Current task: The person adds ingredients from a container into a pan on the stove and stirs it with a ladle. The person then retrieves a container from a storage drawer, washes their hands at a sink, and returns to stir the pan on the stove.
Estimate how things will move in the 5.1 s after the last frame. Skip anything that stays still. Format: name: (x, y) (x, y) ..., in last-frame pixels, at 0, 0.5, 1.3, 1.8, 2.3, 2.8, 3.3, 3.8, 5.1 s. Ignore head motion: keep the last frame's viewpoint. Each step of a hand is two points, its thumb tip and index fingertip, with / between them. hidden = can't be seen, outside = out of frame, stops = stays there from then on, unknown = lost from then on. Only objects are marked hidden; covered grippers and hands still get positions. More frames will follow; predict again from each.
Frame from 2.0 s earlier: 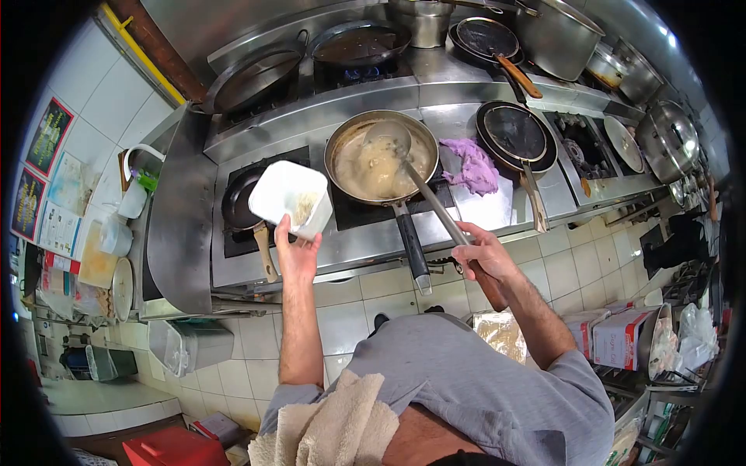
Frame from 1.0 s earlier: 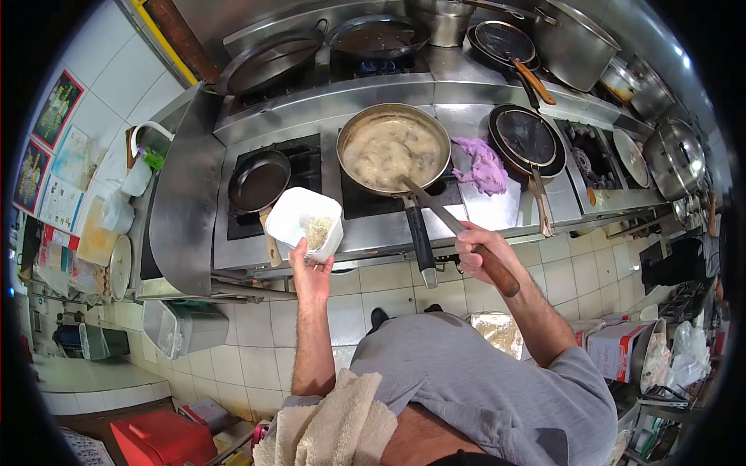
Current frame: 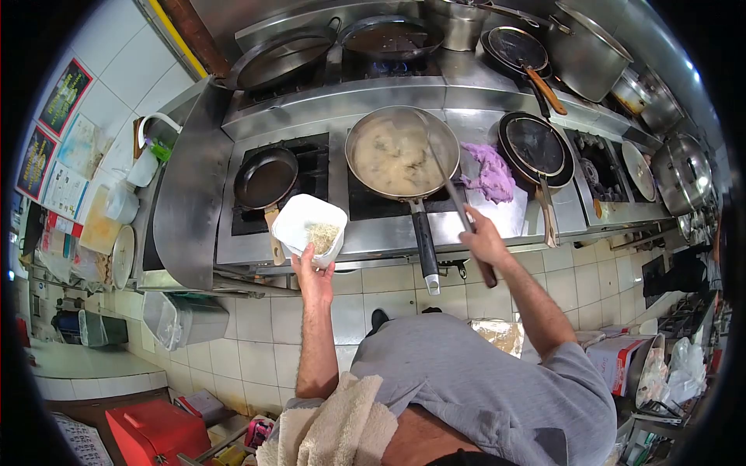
white plastic container: (310, 228) (320, 225) (321, 226) (323, 231) (310, 232) (315, 232) (312, 241) (362, 170) (567, 399)
long metal ladle with wooden handle: (449, 184) (442, 211) (465, 185) (441, 210) (448, 195) (435, 208) (435, 208) (435, 208) hidden
purple cloth: (490, 172) (490, 172) (490, 172) (490, 172) (490, 172) (502, 166) (472, 124) (498, 175) (592, 321)
left hand: (309, 247)/(297, 250) (321, 243)/(305, 250) (320, 245)/(305, 252) (323, 252)/(307, 255) (312, 260)/(296, 256) (311, 258)/(309, 254) (306, 270)/(297, 271) (354, 203)/(347, 189) (564, 398)/(564, 384)
right hand: (464, 237)/(466, 205) (466, 249)/(453, 229) (485, 231)/(484, 196) (466, 245)/(454, 228) (471, 252)/(472, 217) (493, 196)/(499, 175) (471, 131)/(471, 121) (487, 203)/(486, 191) (534, 420)/(533, 419)

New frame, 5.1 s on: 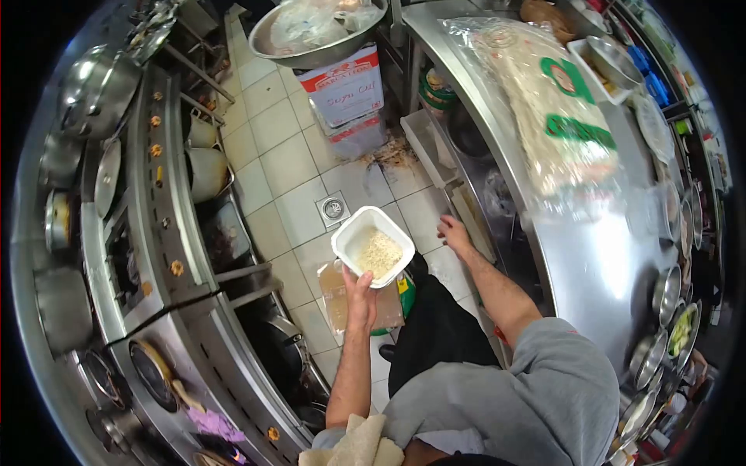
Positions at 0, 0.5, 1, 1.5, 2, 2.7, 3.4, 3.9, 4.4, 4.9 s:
white plastic container: (373, 246) (425, 186) (440, 203) (431, 194) (420, 164) (401, 145) (398, 141) (403, 143) hidden hidden
translucent plastic drawer: (429, 148) (429, 148) (428, 143) (424, 149) (408, 153) (410, 158) (409, 147) (409, 147) (420, 138) (430, 152)
small plastic bag of noodles: hidden (433, 134) (433, 134) (433, 134) (433, 134) (426, 150) (433, 153) (432, 137) hidden hidden
left hand: (365, 273)/(351, 257) (404, 172)/(389, 168) (437, 161)/(430, 144) (423, 172)/(414, 152) (404, 180)/(388, 159) (408, 184)/(391, 175) (403, 158)/(404, 159) (415, 163)/(409, 151) (419, 149)/(424, 156) (365, 298)/(361, 300)
right hand: (437, 227)/(438, 218) (435, 188)/(436, 188) (445, 194)/(442, 190) (439, 189)/(441, 184) (437, 165)/(436, 166) (446, 155)/(438, 158) (411, 179)/(416, 170) (444, 152)/(441, 152) (450, 150)/(442, 148) (416, 220)/(415, 222)

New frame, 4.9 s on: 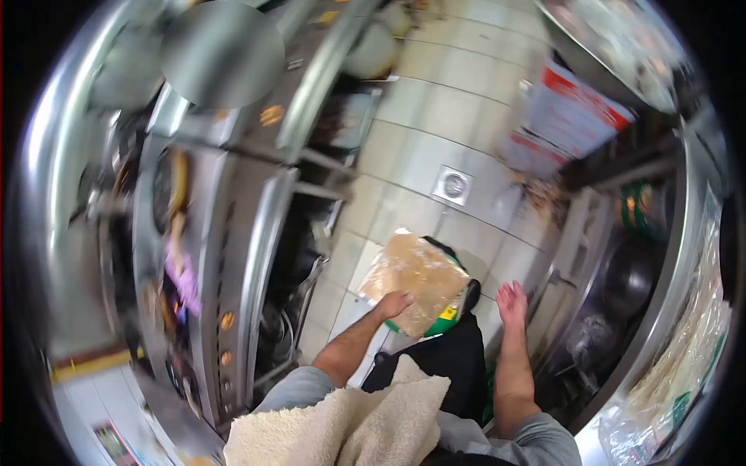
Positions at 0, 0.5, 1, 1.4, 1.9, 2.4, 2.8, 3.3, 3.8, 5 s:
left hand: (413, 299)/(408, 295) (296, 414)/(297, 408) (265, 449)/(271, 446) outside/(271, 465) outside (195, 452)/(194, 449) (166, 410)/(165, 406) (171, 409)/(171, 406) (177, 413)/(176, 410) (216, 444)/(212, 438)
right hand: (516, 283)/(513, 280) (355, 360)/(361, 349) (193, 458)/(195, 453) (161, 449)/(160, 444) (176, 422)/(176, 416) (156, 388)/(160, 385) (160, 390)/(157, 382) (168, 400)/(167, 398) (177, 405)/(178, 404) (193, 426)/(194, 426)

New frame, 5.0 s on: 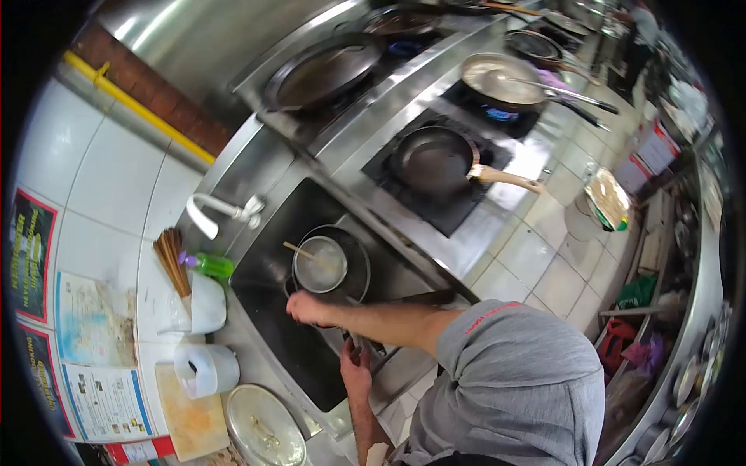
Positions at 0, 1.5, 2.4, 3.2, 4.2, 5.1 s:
left hand: (366, 353)/(352, 341) (585, 266)/(579, 261) (612, 247)/(606, 245) (611, 233)/(604, 230) (612, 229)/(606, 227) (596, 232)/(588, 230)
right hand: (287, 313)/(288, 314) (711, 299)/(712, 298) unknown

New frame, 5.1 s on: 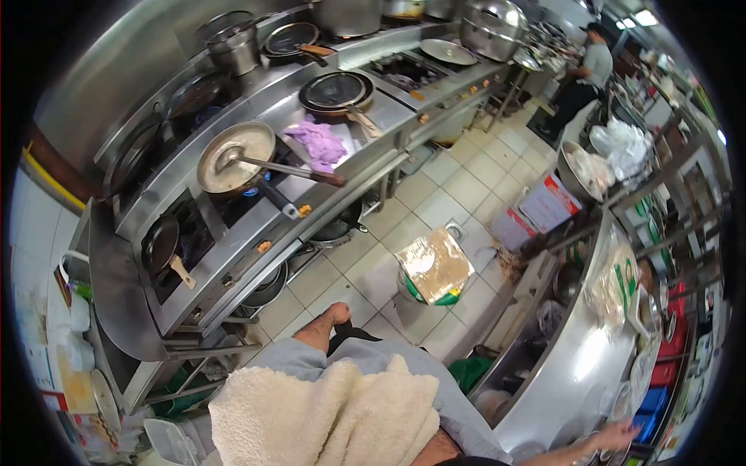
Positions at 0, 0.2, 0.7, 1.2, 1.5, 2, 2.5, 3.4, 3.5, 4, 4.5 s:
long metal ladle with wooden handle: (280, 168) (280, 168) (264, 164) (277, 157) (261, 174) (264, 159) (266, 171) (269, 146) (270, 147) (264, 170) (274, 157)
left hand: (351, 317)/(347, 312) (337, 289)/(334, 286) (278, 308)/(278, 312) (301, 335)/(303, 337) (281, 305)/(279, 306) (291, 353)/(294, 356) (282, 320)/(281, 322) (285, 325)/(283, 327) (285, 325)/(282, 327) (289, 333)/(290, 337) (286, 321)/(286, 326)
right hand: (633, 418)/(638, 424) (533, 256)/(547, 246) (309, 179)/(288, 166) (296, 175)/(293, 161) (270, 171)/(270, 173) (293, 188)/(288, 167) (279, 192)/(280, 184) (307, 165)/(290, 145) (308, 164)/(291, 147) (298, 186)/(282, 165) (329, 174)/(307, 153)

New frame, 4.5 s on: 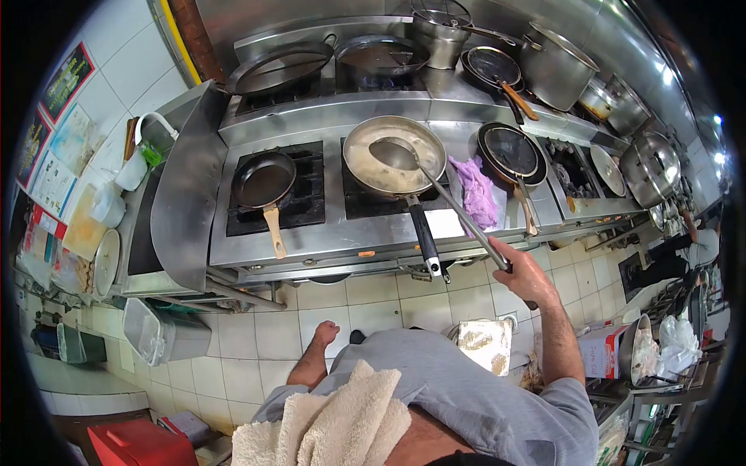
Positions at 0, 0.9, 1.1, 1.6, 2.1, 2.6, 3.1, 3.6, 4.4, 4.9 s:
long metal ladle with wooden handle: (456, 207) (439, 188) (443, 187) (438, 208) (438, 205) (433, 190) (424, 208) (433, 196) (431, 212) (456, 208)
right hand: (502, 274)/(494, 237) (484, 233)/(466, 210) (473, 228)/(464, 203) (460, 232)/(453, 217) (469, 267)/(466, 232) (450, 232)/(452, 199) (451, 237)/(439, 223) (467, 258)/(460, 224) (453, 248)/(445, 230) (475, 277)/(476, 241)

